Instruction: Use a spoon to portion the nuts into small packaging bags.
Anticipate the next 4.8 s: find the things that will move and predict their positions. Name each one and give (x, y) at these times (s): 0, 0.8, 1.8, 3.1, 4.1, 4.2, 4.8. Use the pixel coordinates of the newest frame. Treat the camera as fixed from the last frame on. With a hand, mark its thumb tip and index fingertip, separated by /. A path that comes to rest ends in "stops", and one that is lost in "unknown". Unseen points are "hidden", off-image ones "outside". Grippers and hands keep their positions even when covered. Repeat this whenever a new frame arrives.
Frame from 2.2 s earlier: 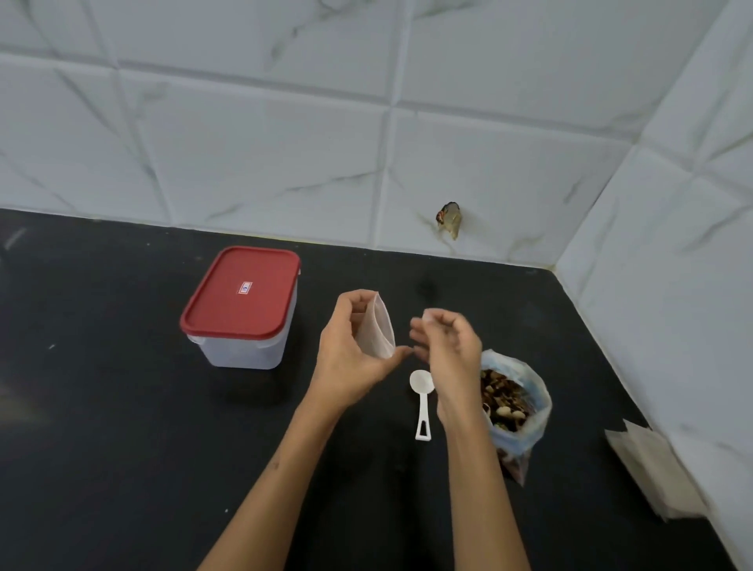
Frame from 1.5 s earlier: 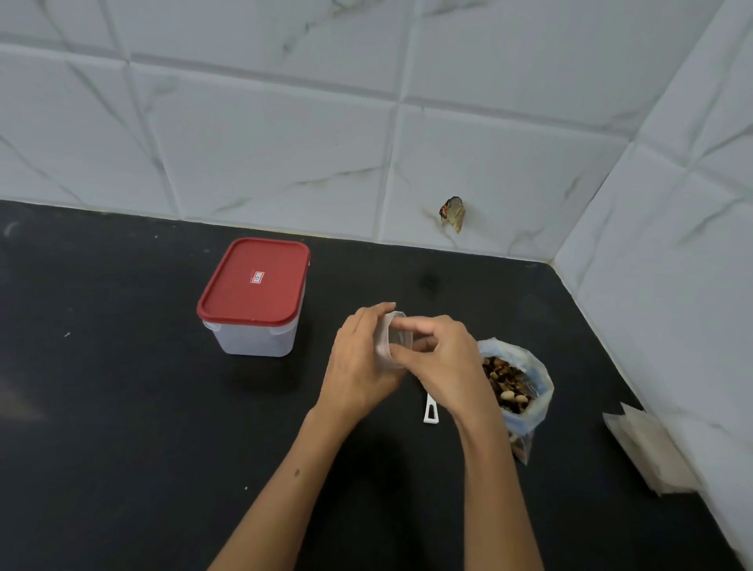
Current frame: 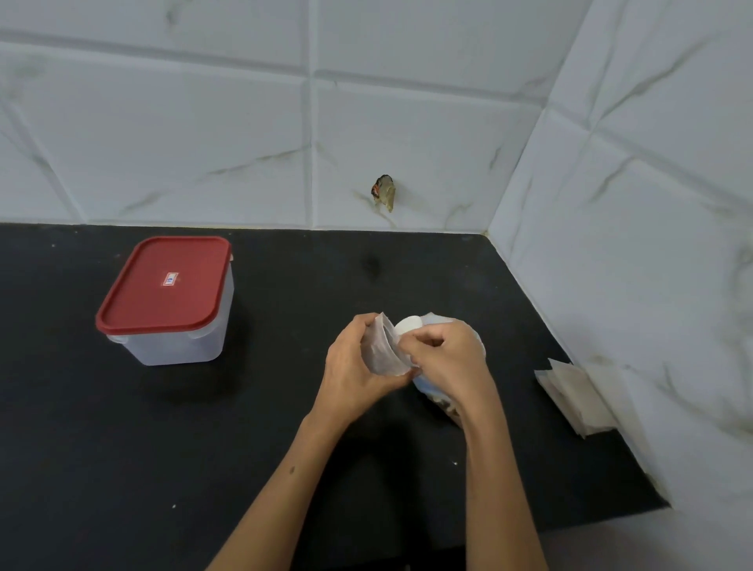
small clear zip bag: (382, 347) (398, 351) (417, 355) (416, 352) (416, 351) (418, 351) (442, 337)
white plastic measuring spoon: (412, 327) (468, 345) (463, 337) (463, 351) (453, 357) (455, 355) (500, 310)
left hand: (424, 368)/(387, 318) (420, 368)/(404, 336) (441, 359)/(432, 342) (443, 361)/(430, 338) (442, 353)/(434, 335) (441, 351)/(435, 336) (457, 354)/(448, 326)
right hand: (408, 342)/(399, 352) (476, 353)/(478, 334) (470, 338)/(476, 325) (469, 358)/(468, 356) (462, 356)/(460, 355) (465, 356)/(459, 354) (516, 318)/(498, 308)

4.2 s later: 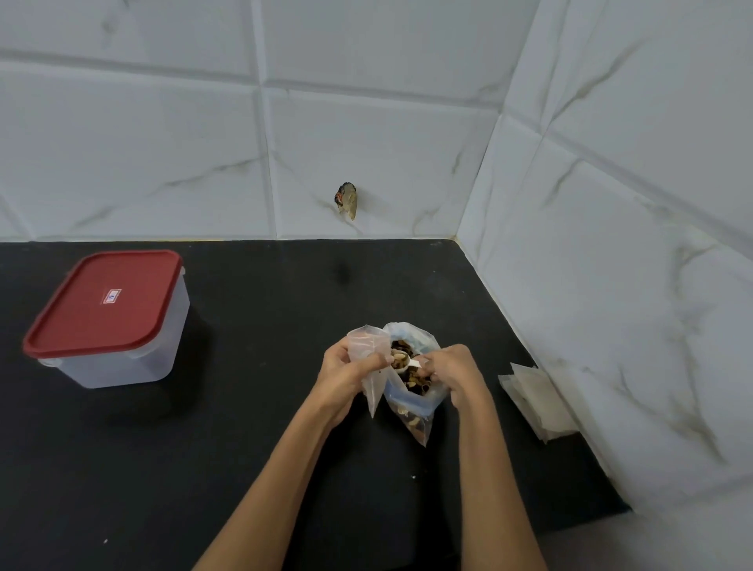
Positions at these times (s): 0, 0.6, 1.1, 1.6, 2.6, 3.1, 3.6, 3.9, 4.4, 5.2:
small clear zip bag: (371, 361) (393, 347) (396, 342) (386, 356) (360, 362) (362, 363) (368, 355) (386, 332) (403, 328) (399, 330)
white plastic measuring spoon: (414, 364) (446, 317) (424, 324) (434, 319) (413, 362) (409, 368) (429, 354) (447, 336) (428, 310) (435, 310)
left hand: (393, 361)/(389, 345) (409, 363)/(399, 335) (417, 354)/(403, 328) (414, 363)/(396, 341) (377, 360)/(374, 348) (379, 357)/(378, 347) (386, 358)/(377, 341) (401, 348)/(389, 322) (427, 335)/(407, 313) (425, 340)/(408, 317)
right hand: (424, 364)/(420, 362) (464, 325)/(446, 315) (431, 332)/(429, 304) (442, 323)/(434, 308) (424, 367)/(419, 353) (419, 360)/(419, 361) (441, 360)/(431, 354) (457, 345)/(447, 334) (440, 308)/(435, 291) (446, 311)/(435, 297)

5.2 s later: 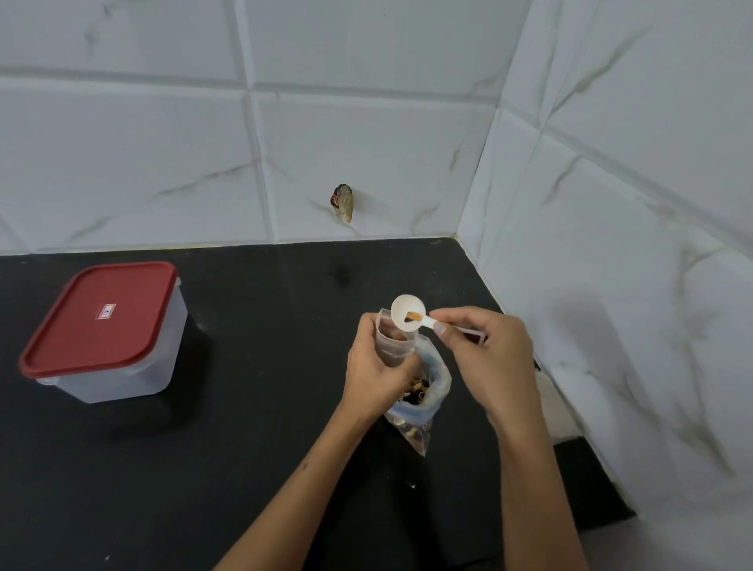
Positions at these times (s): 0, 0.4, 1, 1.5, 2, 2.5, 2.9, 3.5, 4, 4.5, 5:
small clear zip bag: (394, 340) (343, 352) (372, 389) (371, 391) (372, 363) (398, 341) (396, 340) (379, 339) (353, 349) (321, 352) (318, 347)
white plastic measuring spoon: (429, 321) (432, 366) (422, 376) (418, 378) (438, 360) (420, 331) (407, 332) (430, 354) (432, 386) stops
left hand: (421, 351)/(403, 326) (370, 354)/(352, 343) (389, 383)/(383, 378) (382, 391)/(383, 379) (394, 377)/(374, 353) (426, 351)/(403, 331) (422, 348)/(400, 328) (405, 348)/(383, 326) (330, 310)/(363, 323) (318, 329)/(321, 323) (319, 320)/(327, 318)
right hand: (440, 322)/(430, 308) (435, 371)/(437, 351) (431, 368)/(431, 370) (428, 382)/(416, 377) (451, 369)/(439, 356) (432, 329)/(423, 309) (417, 332)/(410, 310) (438, 353)/(433, 338) (393, 327)/(394, 317) (336, 326)/(331, 321) (334, 316)/(329, 315)

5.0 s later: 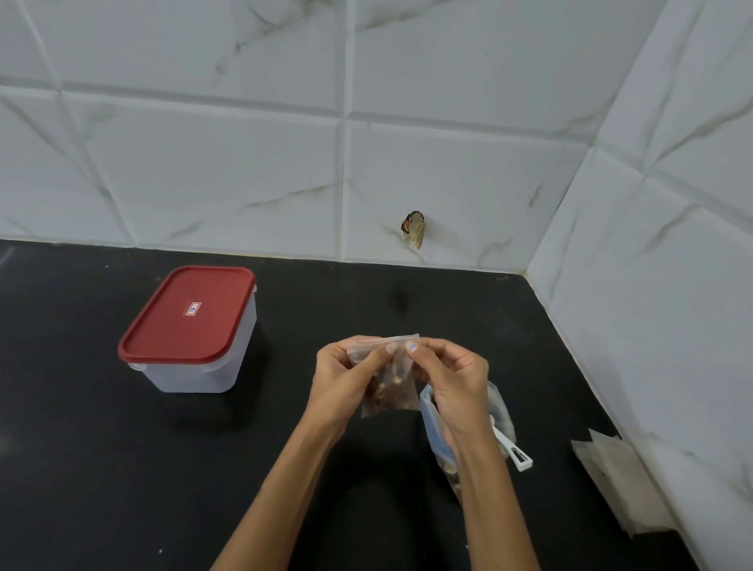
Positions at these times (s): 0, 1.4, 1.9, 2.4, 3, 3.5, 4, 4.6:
small clear zip bag: (388, 376) (379, 408) (373, 407) (352, 390) (322, 335) (320, 322) stops
left hand: (394, 348)/(399, 347) (389, 364)/(392, 372) (371, 372)/(374, 376) (338, 362)/(339, 369) (306, 307)/(307, 316) (298, 297)/(302, 312) (334, 278)/(333, 276) (622, 432)/(621, 463)
right hand: (407, 345)/(403, 344) (396, 368)/(390, 368) (398, 371)/(394, 377) (377, 360)/(374, 365) (345, 318)/(339, 326) (344, 303)/(339, 319) (382, 275)/(398, 262) (683, 485)/(687, 476)

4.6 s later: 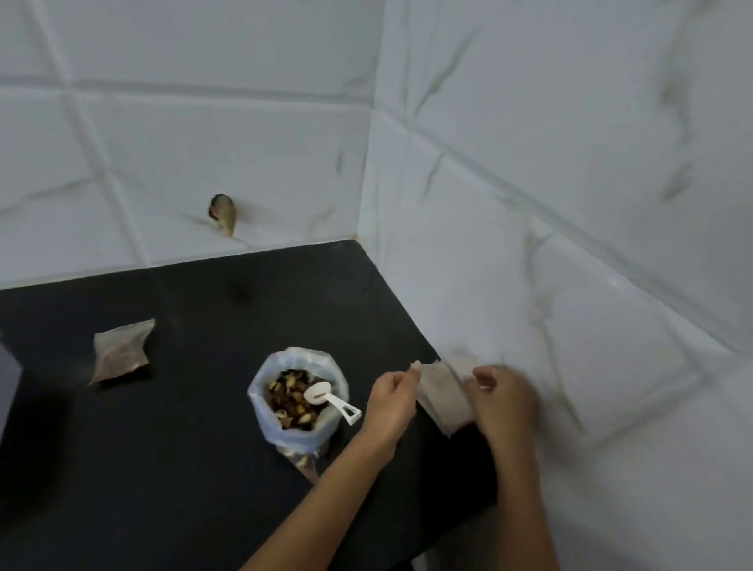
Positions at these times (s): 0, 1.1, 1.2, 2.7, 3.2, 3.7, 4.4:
small clear zip bag: (444, 392) (437, 340) (391, 321) (191, 365) (209, 370) (207, 385) (221, 400)
left hand: (419, 360)/(423, 385) (445, 351)/(419, 357) (433, 346)/(378, 325) (230, 376)/(194, 336) (239, 386)/(214, 331) (239, 400)/(225, 352) (248, 410)/(221, 383)
right hand: (469, 383)/(474, 375) (447, 360)/(446, 350) (414, 353)/(414, 337) (215, 361)/(199, 355) (217, 377)/(203, 360) (205, 401)/(194, 361) (309, 381)/(325, 361)

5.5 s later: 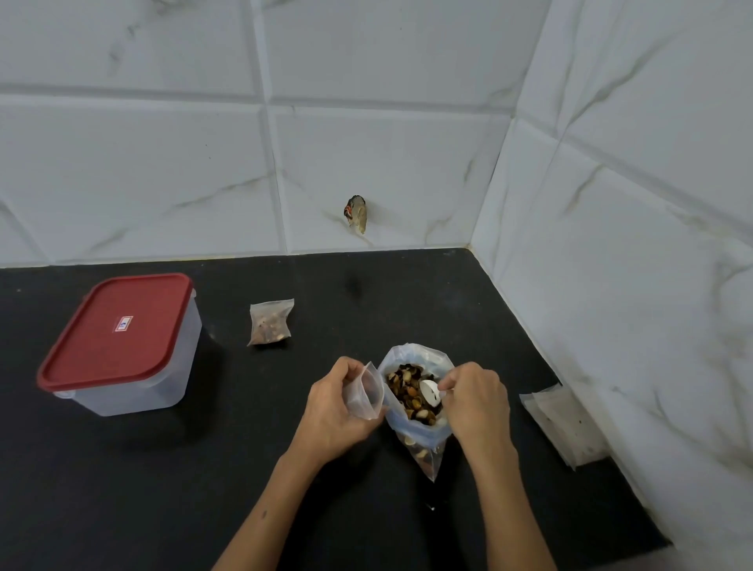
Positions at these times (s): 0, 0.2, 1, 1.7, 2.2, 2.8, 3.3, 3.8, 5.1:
small clear zip bag: (365, 393) (364, 395) (366, 401) (366, 401) (364, 402) (349, 396) (360, 390) (376, 372) (369, 374)
white plastic measuring spoon: (438, 394) (426, 382) (426, 401) (420, 400) (421, 404) (420, 404) (423, 397) (448, 371) (386, 361)
left hand: (387, 410)/(370, 378) (387, 412)/(369, 380) (387, 419)/(369, 388) (389, 419)/(373, 397) (391, 421)/(376, 398) (378, 413)/(363, 384) (388, 402)/(362, 379) (389, 365)/(370, 361) (405, 375)/(379, 350)
right hand: (439, 390)/(443, 376) (430, 386)/(428, 369) (439, 386)/(442, 387) (435, 385)/(435, 391) (435, 403)/(421, 400) (435, 404)/(419, 401) (436, 398)/(422, 392) (463, 379)/(447, 368) (400, 369)/(392, 348)

